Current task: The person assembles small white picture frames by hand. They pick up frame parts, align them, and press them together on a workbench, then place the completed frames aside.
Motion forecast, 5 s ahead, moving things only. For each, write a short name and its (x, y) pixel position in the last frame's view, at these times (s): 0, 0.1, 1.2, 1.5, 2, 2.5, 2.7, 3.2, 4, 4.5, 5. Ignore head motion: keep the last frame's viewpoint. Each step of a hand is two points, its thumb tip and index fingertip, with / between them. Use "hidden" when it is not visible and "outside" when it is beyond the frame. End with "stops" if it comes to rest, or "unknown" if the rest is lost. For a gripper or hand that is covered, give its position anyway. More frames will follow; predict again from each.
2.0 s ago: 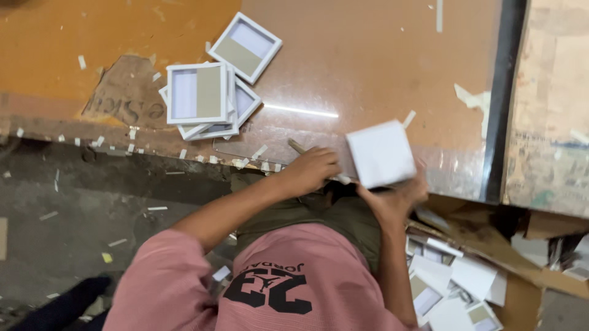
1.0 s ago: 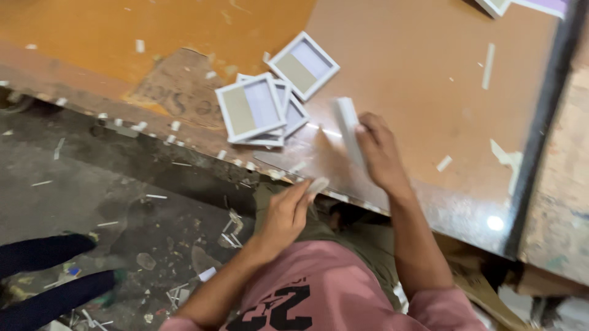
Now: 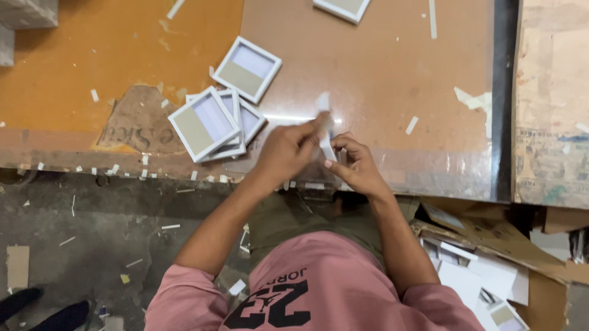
flat stick-like smoothing tool: (304, 140) (318, 164) (317, 171) (321, 174) (322, 163) (336, 164) (322, 121) (333, 120) (347, 118) (302, 172) (257, 189)
small white square frame: (326, 129) (331, 125) (330, 139) (333, 142) (366, 140) (348, 142) (351, 146) (375, 130) (351, 137) (303, 163) (302, 165)
left hand: (318, 138)/(324, 121) (329, 160)/(339, 142) (325, 162)/(334, 142) (326, 167)/(346, 149) (331, 163)/(346, 147) (350, 166)/(361, 153) (348, 109)/(352, 96) (355, 115)/(360, 104) (370, 123)/(375, 113) (298, 165)/(303, 167) (262, 182)/(271, 177)
right hand: (325, 165)/(326, 152) (335, 166)/(330, 156) (328, 173)/(326, 155) (334, 174)/(327, 156) (339, 184)/(346, 160) (343, 170)/(345, 165) (346, 166)/(350, 164) (363, 168)/(405, 128) (362, 160)/(396, 139) (312, 185)/(334, 136) (299, 202)/(311, 144)

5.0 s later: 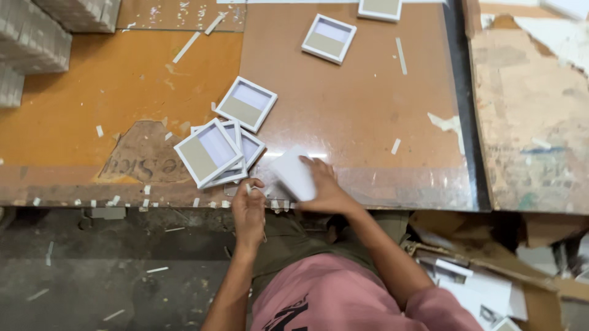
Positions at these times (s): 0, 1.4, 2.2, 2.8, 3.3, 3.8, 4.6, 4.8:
flat stick-like smoothing tool: (252, 198) (308, 221) (214, 190) (286, 169) (278, 113) (337, 169) (344, 185) (318, 184)
small white square frame: (294, 175) (375, 245) hidden hidden hidden hidden hidden hidden
small white square frame: (208, 153) (208, 153) (215, 151) (324, 159) (316, 158) (327, 148) (324, 151) (326, 154)
left hand: (257, 189)/(265, 187) (332, 211)/(334, 201) (236, 182)/(232, 169) (317, 159)/(311, 135) (308, 100)/(310, 91) (350, 169)/(351, 161) (359, 181)/(353, 160) (329, 166)/(327, 167)
right hand: (292, 210)/(301, 158) (416, 287)/(361, 219) (402, 263)/(415, 250) (344, 174)/(331, 165) (338, 179)/(326, 169) (329, 177)/(335, 160) (332, 183)/(344, 153) (334, 174)/(339, 151)

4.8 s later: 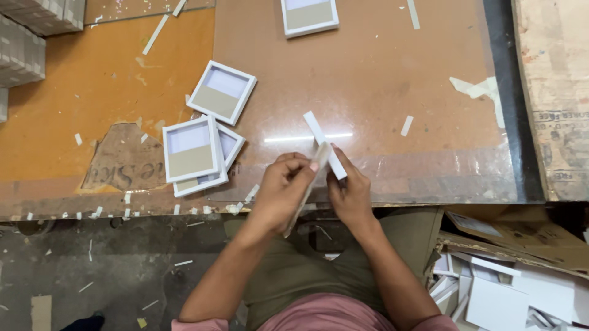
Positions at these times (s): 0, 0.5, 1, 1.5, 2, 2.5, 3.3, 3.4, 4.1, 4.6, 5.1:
flat stick-like smoothing tool: (307, 188) (291, 158) (312, 170) (285, 131) (331, 189) (277, 112) (319, 148) (337, 142) (192, 191) (191, 191) (284, 174)
small white square frame: (325, 145) (329, 146) (310, 136) (338, 155) (324, 147) (340, 156) (339, 153) (334, 153) hidden hidden hidden
small white square frame: (190, 149) (190, 149) (190, 149) (190, 149) (190, 149) (190, 149) (190, 149) (190, 149) (194, 141) (203, 147) (322, 148)
left hand: (319, 166)/(319, 166) (306, 143)/(311, 137) (340, 176)/(329, 149) (320, 137)/(313, 94) (356, 203)/(354, 169) (302, 112)/(299, 102) (326, 155)/(334, 141) (353, 153)/(361, 148) (220, 182)/(203, 156) (208, 186)/(206, 171) (299, 167)/(299, 142)
right hand: (332, 170)/(335, 143) (334, 168)/(338, 148) (333, 190)/(341, 142) (336, 179)/(342, 155) (327, 213)/(333, 172) (342, 175)/(347, 163) (337, 196)/(378, 141) (338, 193)/(381, 138) (435, 227)/(501, 214) (236, 150)/(220, 146) (320, 184)/(319, 150)

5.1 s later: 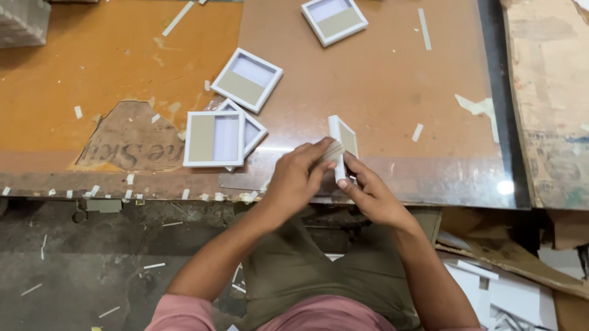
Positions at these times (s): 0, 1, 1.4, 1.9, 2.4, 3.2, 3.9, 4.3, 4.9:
flat stick-like smoothing tool: (313, 165) (346, 180) (325, 137) (312, 159) (347, 184) (344, 198) (310, 115) (348, 236) (348, 204)
small white square frame: (342, 149) (359, 147) (358, 155) (354, 161) (357, 154) (363, 160) (355, 157) (358, 159) (355, 169)
left hand: (329, 160)/(330, 137) (374, 182)/(373, 164) (356, 121)/(365, 115) (346, 147)/(341, 121) (365, 186)/(373, 167) (384, 214)/(385, 173) (334, 107)/(330, 104) (377, 235)/(377, 226) (383, 223)/(374, 173)
right hand: (341, 180)/(341, 150) (351, 183)/(359, 159) (349, 178)/(362, 151) (347, 178)/(358, 153) (353, 184)/(361, 152) (356, 213)/(364, 164) (355, 185)/(359, 155) (355, 181)/(363, 153) (349, 214)/(358, 172)

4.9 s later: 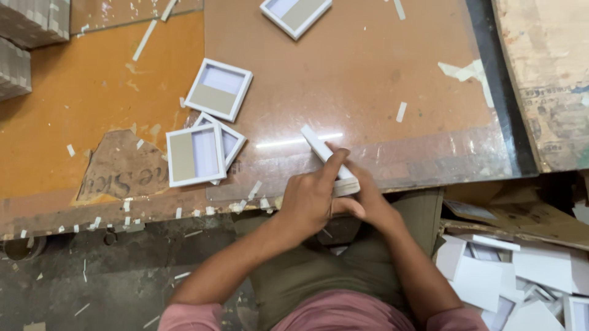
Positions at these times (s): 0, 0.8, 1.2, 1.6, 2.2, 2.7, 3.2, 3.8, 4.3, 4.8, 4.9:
flat stick-like smoothing tool: (320, 193) (330, 247) (299, 123) (317, 106) (303, 133) (287, 194) (197, 191) (232, 166) (275, 185) (234, 128) (248, 132)
small white square frame: (327, 154) (335, 153) (336, 144) (337, 144) (339, 141) (352, 150) hidden hidden hidden hidden hidden
small white square frame: (196, 154) (196, 154) (196, 154) (196, 154) (196, 154) (196, 154) (194, 150) (296, 154) (290, 149) (289, 152) (287, 145)
left hand: (359, 207)/(343, 156) (381, 249)/(375, 220) (324, 118)/(312, 100) (341, 115)/(344, 110) (336, 119)/(337, 119) (303, 196)/(315, 187) (216, 175)/(218, 158) (242, 148)/(238, 133) (291, 185)/(313, 166) (253, 110)/(262, 94) (267, 114)/(274, 100)
right hand: (333, 202)/(334, 156) (334, 174)/(343, 146) (335, 183)/(383, 125) (334, 186)/(375, 129) (332, 182)/(382, 121) (349, 184)/(387, 139) (445, 240)/(493, 211) (323, 181)/(313, 165) (312, 183)/(301, 177) (308, 181)/(300, 159) (309, 183)/(302, 164)

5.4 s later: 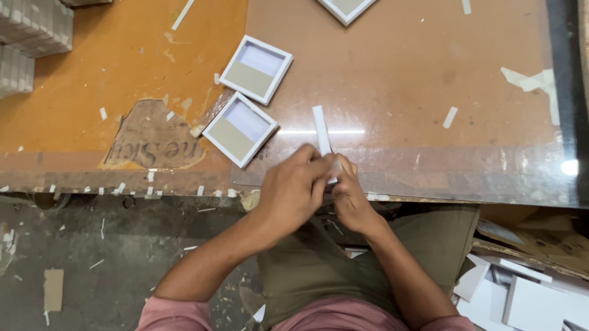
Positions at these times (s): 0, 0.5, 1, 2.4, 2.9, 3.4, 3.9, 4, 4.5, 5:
flat stick-like smoothing tool: (293, 184) (289, 144) (288, 184) (286, 114) (315, 197) (295, 155) (316, 114) (322, 106) (321, 143) (274, 175)
small white square frame: (323, 143) (325, 134) (317, 140) (340, 151) (335, 164) (328, 164) (351, 142) (353, 143) (352, 136) (436, 180)
left hand: (324, 173)/(330, 160) (317, 132)/(318, 119) (335, 171)/(335, 155) (316, 95)/(318, 89) (377, 210)/(353, 174) (323, 139)/(325, 119) (337, 106)/(337, 103) (351, 106)/(350, 103) (346, 147)/(349, 139) (298, 167)/(298, 162)
right hand: (337, 187)/(324, 155) (334, 183)/(334, 165) (321, 175)/(324, 154) (339, 173)/(343, 150) (343, 220)/(335, 175) (339, 190)/(333, 156) (342, 186)/(400, 130) (340, 184)/(394, 129) (342, 180)/(392, 131) (413, 217)/(495, 186)

